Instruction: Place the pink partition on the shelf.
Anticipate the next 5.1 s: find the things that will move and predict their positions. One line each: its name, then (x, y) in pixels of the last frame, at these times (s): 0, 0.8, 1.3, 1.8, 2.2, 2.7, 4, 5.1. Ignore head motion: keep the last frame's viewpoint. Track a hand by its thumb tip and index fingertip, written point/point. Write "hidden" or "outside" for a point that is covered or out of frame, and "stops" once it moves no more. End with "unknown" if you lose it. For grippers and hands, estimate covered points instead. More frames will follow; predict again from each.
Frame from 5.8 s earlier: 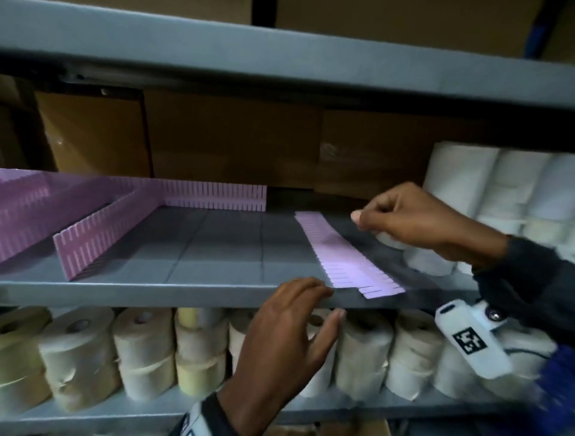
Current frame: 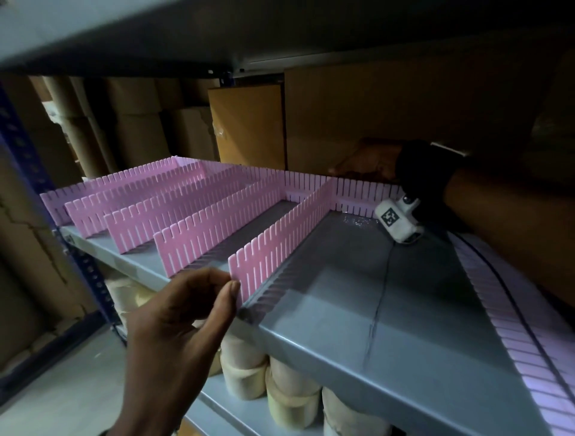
pink slotted partition strip: (512, 319) (512, 319) (512, 319) (512, 319) (512, 319) (544, 336) (356, 219) (352, 205)
left hand: (247, 291)/(236, 285) (241, 321)/(238, 325) (254, 321)/(236, 322) (229, 320)/(219, 321) outside outside (202, 291)/(206, 224) (296, 269)/(297, 251)
right hand: (327, 176)/(329, 162) (324, 177)/(325, 165) (330, 180)/(333, 180) (346, 134)/(358, 135) (493, 193)/(516, 208) outside (513, 141)/(509, 144) (419, 138)/(417, 145)

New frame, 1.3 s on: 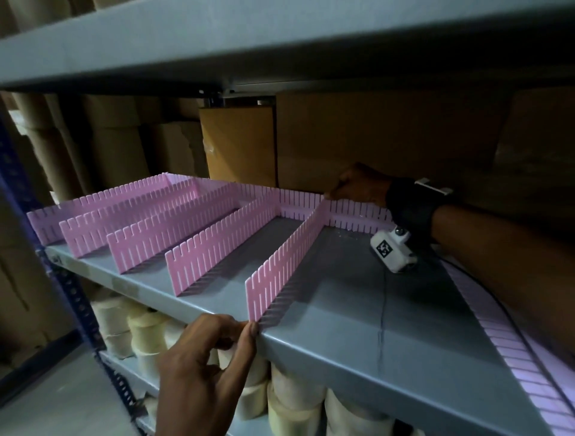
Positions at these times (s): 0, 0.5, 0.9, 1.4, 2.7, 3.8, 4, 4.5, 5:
pink slotted partition strip: (508, 337) (508, 337) (508, 337) (527, 336) (372, 238) (359, 223) (357, 225) (365, 249) (388, 275)
left hand: (271, 335)/(252, 337) (249, 335)/(239, 337) outside outside (261, 306)/(256, 245) (321, 283)/(327, 267) (315, 286)/(323, 269) (348, 310)/(340, 297) (410, 401)/(408, 376)
right hand: (325, 198)/(328, 198) (344, 158)/(354, 159) (479, 213)/(497, 225) outside/(569, 374) (490, 169)/(487, 171) (406, 162)/(405, 168) (404, 163)/(402, 169) (394, 191)/(395, 194) (392, 207)/(392, 213)

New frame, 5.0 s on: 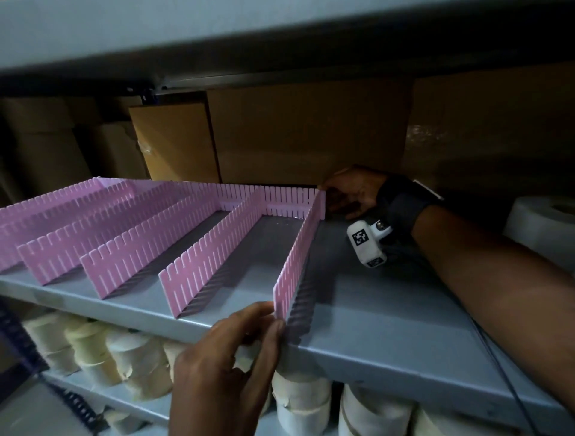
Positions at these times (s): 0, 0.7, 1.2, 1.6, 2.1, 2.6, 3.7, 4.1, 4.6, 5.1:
pink slotted partition strip: (300, 252) (302, 256) (302, 259) (303, 258) (254, 281) hidden hidden hidden hidden hidden
pink slotted partition strip: (45, 200) (45, 200) (45, 200) (45, 200) (45, 200) (45, 200) (45, 200) (39, 217) stops
left hand: (296, 352)/(295, 332) (285, 346)/(280, 344) (285, 344)/(282, 344) (288, 347)/(283, 342) (111, 415)/(112, 388) outside outside outside outside outside
right hand: (318, 191)/(318, 196) (316, 190)/(321, 202) (313, 189)/(319, 203) (315, 185)/(323, 203) (198, 117)/(239, 107) outside (72, 165)/(81, 165) (84, 174)/(90, 175) (95, 177)/(98, 177) (88, 174)/(92, 173)

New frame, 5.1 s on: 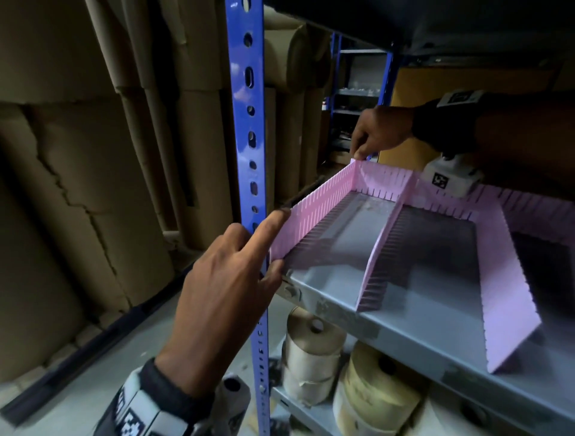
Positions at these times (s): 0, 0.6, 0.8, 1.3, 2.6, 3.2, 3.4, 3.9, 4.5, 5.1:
pink slotted partition strip: (314, 207) (314, 207) (312, 206) (313, 193) (320, 202) (312, 207) (313, 207) (313, 206) (317, 203) (315, 210)
left hand: (283, 268)/(278, 211) (280, 281)/(273, 220) (280, 284)/(273, 221) (282, 281)/(273, 216) (304, 234)/(293, 190) (278, 268)/(287, 198) (277, 272)/(289, 199) (277, 270)/(287, 190) (310, 270)/(303, 224) (362, 316)/(352, 309)
right hand: (356, 155)/(354, 153) (351, 164)/(355, 162) (346, 175)/(360, 166) (348, 170)/(357, 164) (356, 160)/(356, 159) (357, 161)/(357, 157) (358, 160)/(357, 156) (359, 160)/(359, 157) (388, 144)/(392, 143) (417, 168)/(409, 168)

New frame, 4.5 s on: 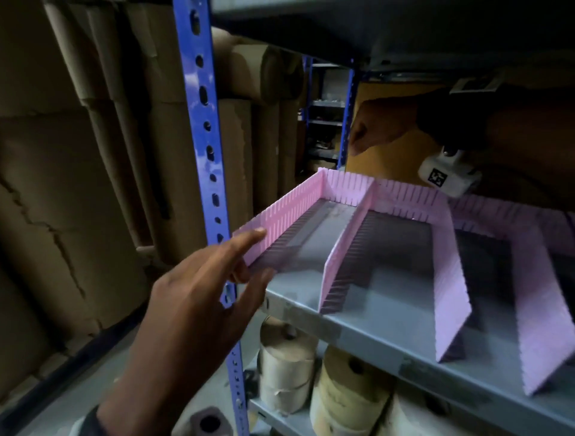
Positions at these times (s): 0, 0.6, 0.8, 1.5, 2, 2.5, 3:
pink slotted partition strip: (449, 274) (449, 274) (449, 274) (449, 274) (449, 274) (450, 270) (476, 274)
left hand: (271, 277)/(264, 232) (324, 318)/(316, 312) (314, 326)/(312, 314) (318, 315)/(311, 317) (330, 324)/(314, 313) (448, 358)/(426, 348) (440, 361)/(427, 365)
right hand: (351, 154)/(354, 153) (378, 175)/(371, 175) (378, 177)/(373, 177) (378, 179)/(373, 176) (411, 167)/(404, 166) (457, 196)/(450, 193) (449, 191)/(455, 196)

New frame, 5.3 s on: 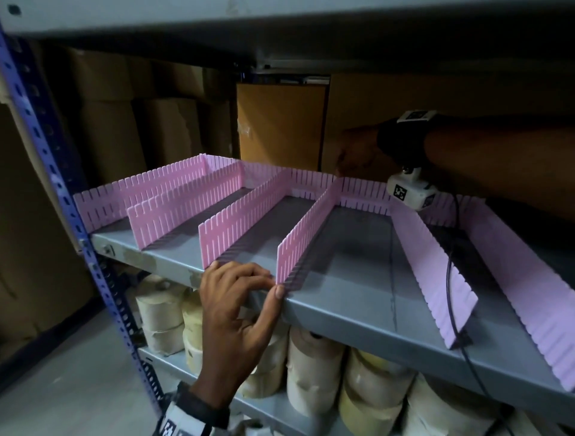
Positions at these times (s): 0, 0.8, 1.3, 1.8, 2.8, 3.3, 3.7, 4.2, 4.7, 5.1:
pink slotted partition strip: (429, 265) (429, 265) (429, 265) (429, 265) (378, 246) (383, 252) (389, 254) (408, 256) (470, 269) (470, 269)
left hand: (281, 288)/(277, 294) (284, 290)/(281, 296) (270, 295)/(267, 287) (421, 358)/(399, 337) (384, 323)/(377, 328) (392, 326)/(391, 330) (388, 329)/(387, 332) (386, 327)/(386, 332) (527, 365)/(503, 359) (568, 379)/(547, 379)
right hand: (348, 173)/(345, 162) (338, 173)/(342, 175) (343, 138)/(360, 144) (430, 171)/(430, 172) (405, 184)/(404, 182) (403, 186)/(400, 184) (400, 186)/(398, 184) (444, 159)/(436, 158) (489, 199)/(477, 197) (492, 196)/(481, 194)

